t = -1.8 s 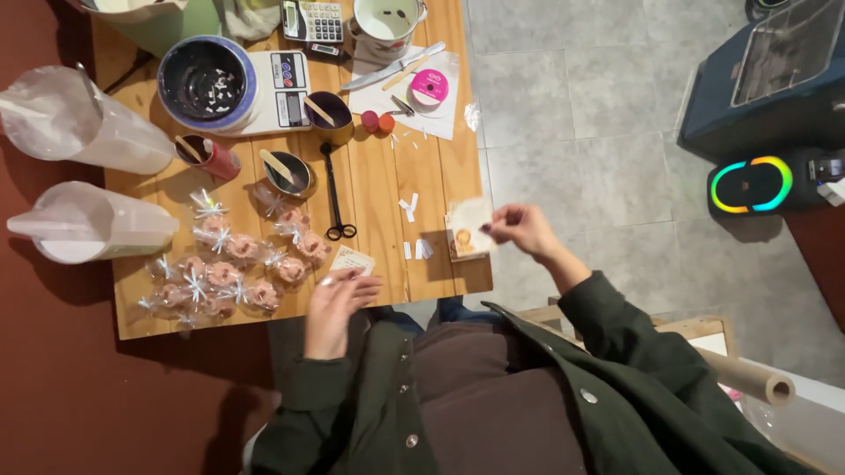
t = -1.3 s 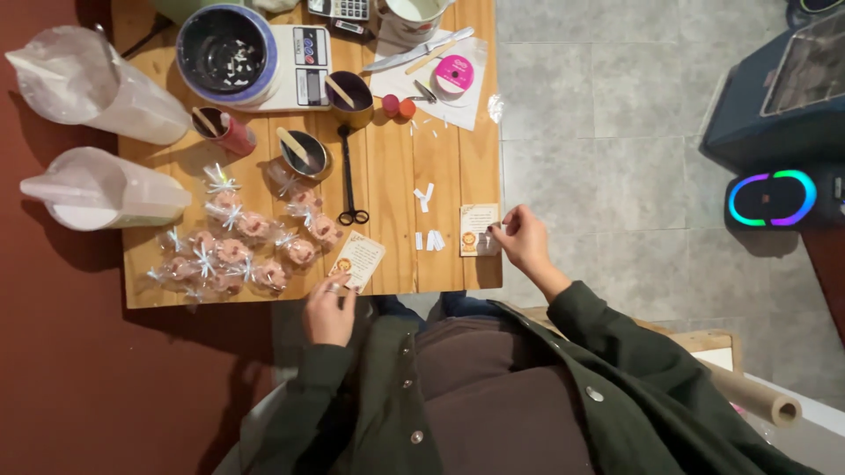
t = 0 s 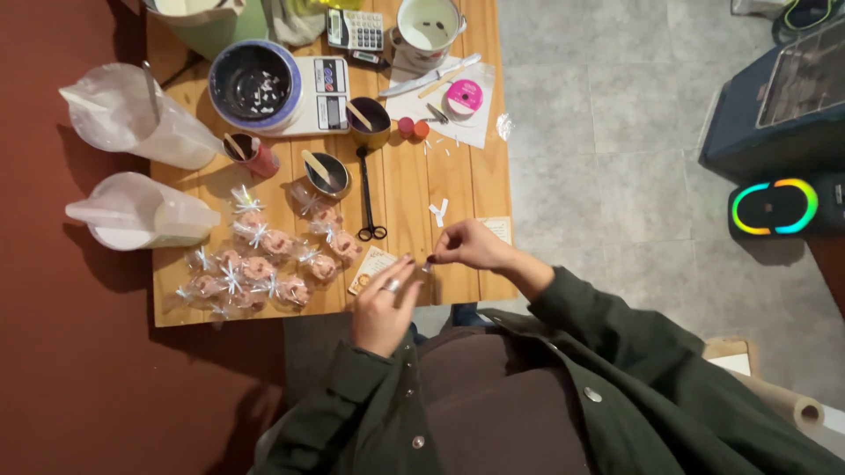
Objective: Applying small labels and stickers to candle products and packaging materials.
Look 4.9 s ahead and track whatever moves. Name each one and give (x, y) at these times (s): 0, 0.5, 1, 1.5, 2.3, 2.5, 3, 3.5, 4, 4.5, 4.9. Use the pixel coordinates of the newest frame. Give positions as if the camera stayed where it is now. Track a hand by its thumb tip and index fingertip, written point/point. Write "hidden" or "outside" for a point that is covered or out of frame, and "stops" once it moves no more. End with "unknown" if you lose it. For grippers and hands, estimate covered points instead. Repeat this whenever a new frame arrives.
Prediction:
small white adhesive strip: (426, 267) (436, 278) (456, 302) (467, 252) hidden hidden hidden hidden (487, 331) (489, 339) (489, 340)
left hand: (415, 283)/(409, 263) (440, 276)/(436, 255) (437, 313)/(441, 293) (387, 326)/(392, 312) (409, 300)/(415, 288) (453, 273)/(454, 249) (450, 269)/(447, 246) (450, 308)/(443, 291) (473, 337)/(467, 325) (482, 349)/(472, 343) (481, 348)/(471, 342)
right hand: (435, 260)/(441, 258) (454, 267)/(457, 271) (475, 299)/(482, 286) (477, 270)/(484, 263) (461, 243)/(468, 238) (456, 243)/(460, 246) (469, 266)/(468, 260) (476, 292)/(497, 293) (489, 314)/(504, 313) (495, 318)/(506, 319) (494, 318)/(505, 320)

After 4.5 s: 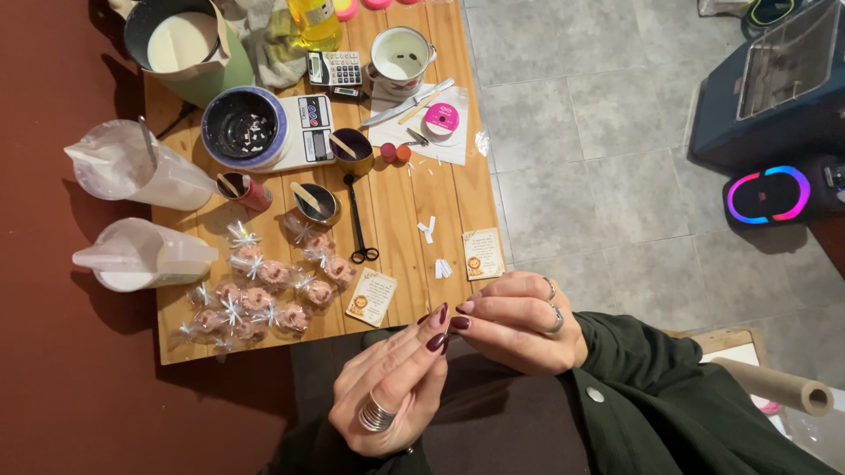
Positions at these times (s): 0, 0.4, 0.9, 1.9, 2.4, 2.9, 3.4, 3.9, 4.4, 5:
small white adhesive strip: (448, 332) (448, 333) (446, 332) (464, 378) (462, 374) (429, 323) stops
left hand: (444, 343)/(430, 336) (443, 343)/(429, 335) (440, 341)/(428, 334) (448, 394)/(436, 396) (450, 385)/(437, 389) (417, 324)/(403, 318) (418, 323)/(403, 316) (421, 327)/(406, 324) stops
right hand: (461, 316)/(465, 313) (461, 315)/(465, 314) (461, 318)/(462, 315) (489, 370)/(487, 359) (479, 366)/(481, 353) (457, 315)/(453, 302) (454, 313)/(455, 304) (458, 315)/(458, 307) stops

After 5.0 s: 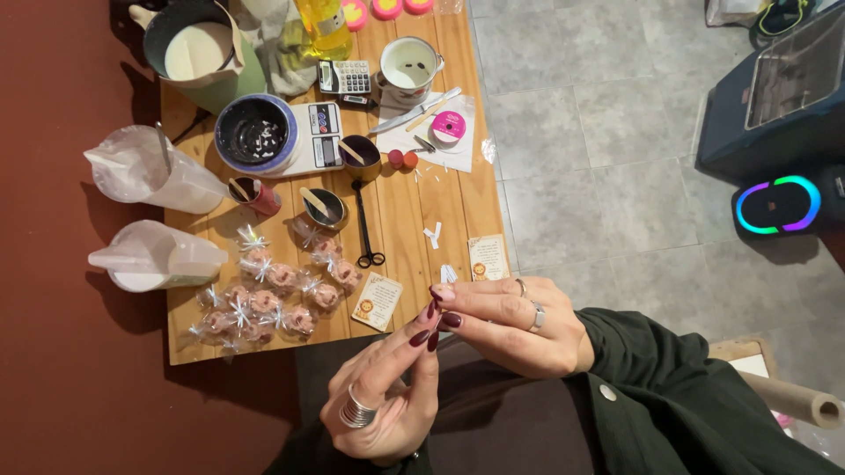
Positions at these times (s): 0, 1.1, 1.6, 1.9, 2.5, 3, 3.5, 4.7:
left hand: (426, 329)/(412, 326) (427, 332)/(414, 328) (427, 335)/(414, 330) (428, 335)/(415, 329) (427, 331)/(414, 328) (430, 333)/(418, 327) (430, 331)/(418, 327) (438, 344)/(426, 339)

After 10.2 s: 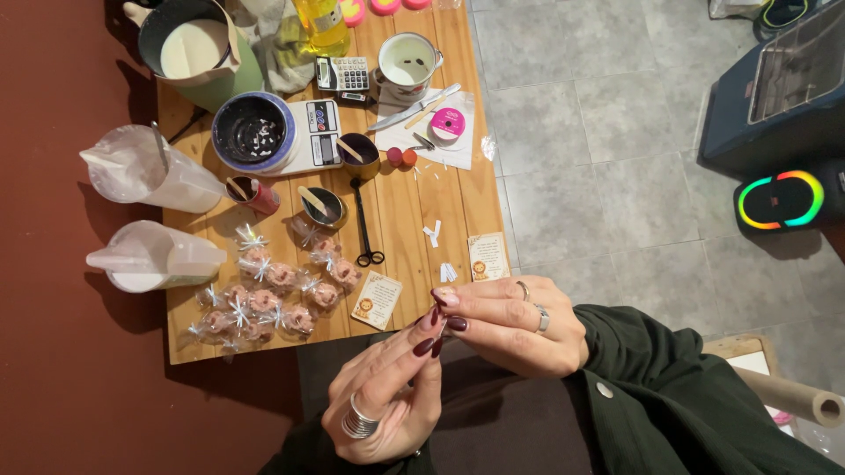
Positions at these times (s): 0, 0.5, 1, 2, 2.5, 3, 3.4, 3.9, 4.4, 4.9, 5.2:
small white adhesive strip: (442, 330) (442, 330) (441, 330) (443, 331) (442, 332) (442, 333) (431, 322) (454, 357) (467, 355) (456, 345) (454, 348)
left hand: (432, 338)/(417, 336) (432, 340)/(419, 338) (432, 339)/(419, 337) (436, 342)/(420, 337) (435, 343)/(419, 339) (431, 343)/(415, 339) (420, 324)/(398, 322) (445, 352)/(432, 344) (462, 374)/(453, 367) (454, 358)/(443, 355) (444, 364)/(445, 353)
right hand: (458, 324)/(460, 314) (458, 324)/(460, 315) (458, 325)/(460, 314) (458, 326)/(460, 316) (457, 326)/(459, 316) (456, 324)/(460, 314) (439, 335)/(449, 312) (467, 351)/(475, 347) (474, 349)/(482, 339) (477, 344)/(465, 337) (474, 350)/(465, 348)

